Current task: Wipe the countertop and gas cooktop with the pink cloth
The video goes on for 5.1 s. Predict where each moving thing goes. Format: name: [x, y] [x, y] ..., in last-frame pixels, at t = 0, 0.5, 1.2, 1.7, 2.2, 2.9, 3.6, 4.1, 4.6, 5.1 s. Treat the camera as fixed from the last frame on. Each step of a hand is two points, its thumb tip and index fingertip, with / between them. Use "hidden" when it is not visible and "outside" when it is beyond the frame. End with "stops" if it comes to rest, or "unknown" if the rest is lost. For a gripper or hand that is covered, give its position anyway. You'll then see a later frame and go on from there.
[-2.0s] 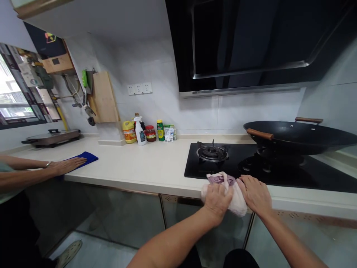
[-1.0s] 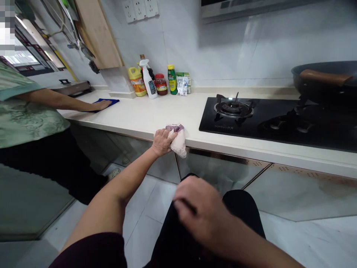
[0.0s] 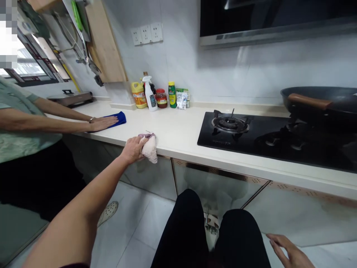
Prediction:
pink cloth with purple pattern: [148, 147] [179, 152] [228, 152] [192, 159] [223, 160] [237, 142] [216, 142] [242, 137] [205, 153] [266, 161]
left hand: [147, 153]/[149, 140] [176, 160]/[179, 145] [230, 172]/[241, 160] [189, 134]/[189, 136] [189, 136]/[187, 138] stops

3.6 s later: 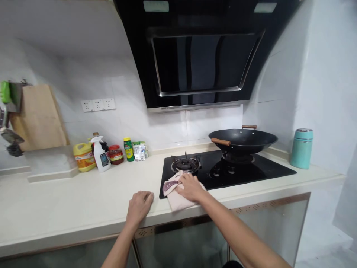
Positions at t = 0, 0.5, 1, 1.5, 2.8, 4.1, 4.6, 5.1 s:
pink cloth with purple pattern: [180, 192] [200, 179] [172, 210] [222, 196] [191, 209] [205, 202] [253, 180] [239, 182]
right hand: [176, 188]/[178, 184] [194, 174]/[198, 170] [163, 207]/[162, 197] [220, 191]/[217, 186] [193, 213]/[185, 206] [203, 208]/[202, 196] [250, 175]/[252, 167] [236, 177]/[236, 174]

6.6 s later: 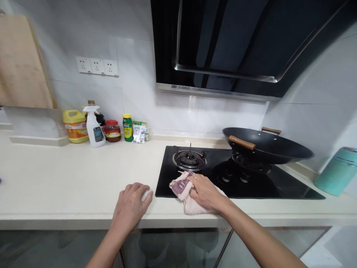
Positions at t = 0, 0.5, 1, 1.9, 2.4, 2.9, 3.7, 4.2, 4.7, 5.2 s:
pink cloth with purple pattern: [192, 194] [160, 194] [219, 193] [188, 214] [215, 210] [300, 214] [213, 198] [300, 192] [315, 202] [203, 199]
left hand: [150, 192]/[149, 191] [140, 182]/[140, 189] [147, 187]/[145, 189] [149, 189]/[146, 190] [148, 187]/[145, 189] [149, 188]/[146, 189] [148, 188]/[146, 189] [148, 188]/[145, 189] [148, 189]/[146, 190] [153, 188]/[149, 188]
right hand: [192, 186]/[188, 181] [151, 197]/[151, 187] [223, 194]/[217, 185] [180, 233]/[179, 209] [221, 222]/[215, 212] [306, 218]/[295, 202] [212, 204]/[211, 190] [291, 193]/[293, 189] [302, 199]/[302, 201] [191, 204]/[195, 193]

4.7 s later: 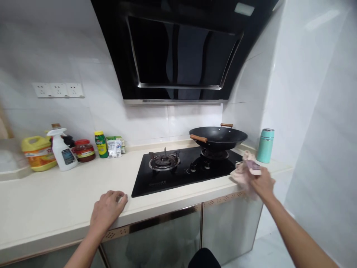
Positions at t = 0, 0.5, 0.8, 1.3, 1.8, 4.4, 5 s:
pink cloth with purple pattern: [247, 171] [172, 191] [135, 202] [169, 195] [174, 197] [132, 168] [119, 205]
left hand: [124, 195]/[123, 198] [128, 192]/[126, 195] [120, 190]/[121, 190] [179, 202]/[177, 188] [180, 200]/[177, 193] [140, 162]/[138, 163] [130, 197]/[134, 187]
right hand: [239, 171]/[242, 173] [161, 197]/[166, 188] [144, 201]/[143, 184] [188, 175]/[184, 180] [189, 177]/[187, 183] [186, 196]/[187, 185] unknown

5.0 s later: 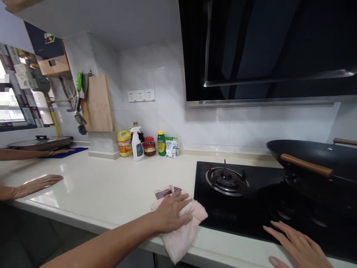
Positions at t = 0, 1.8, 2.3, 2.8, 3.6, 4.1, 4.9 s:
pink cloth with purple pattern: [178, 218] [170, 207] [92, 205] [113, 212] [145, 237] [91, 221] [223, 256]
left hand: [190, 215]/[193, 200] [178, 204]/[178, 192] [112, 194]/[107, 190] [130, 205]/[125, 200] [145, 249]/[150, 225] [84, 237]/[94, 211] outside/[232, 247]

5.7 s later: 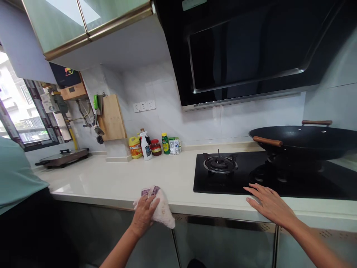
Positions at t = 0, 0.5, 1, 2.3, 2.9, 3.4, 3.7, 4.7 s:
pink cloth with purple pattern: [156, 206] [148, 204] [219, 209] [208, 214] [210, 209] [318, 219] [240, 214] [263, 214]
left hand: [150, 213]/[159, 200] [150, 212]/[154, 196] [220, 213]/[223, 201] [184, 181]/[184, 183] [184, 182]/[183, 186] [188, 185]/[186, 188] stops
right hand: [247, 200]/[244, 189] [246, 198]/[243, 188] [246, 197]/[243, 188] [200, 213]/[199, 192] [213, 210]/[205, 201] [332, 226]/[312, 203] [240, 213]/[232, 199] [269, 219]/[260, 204]

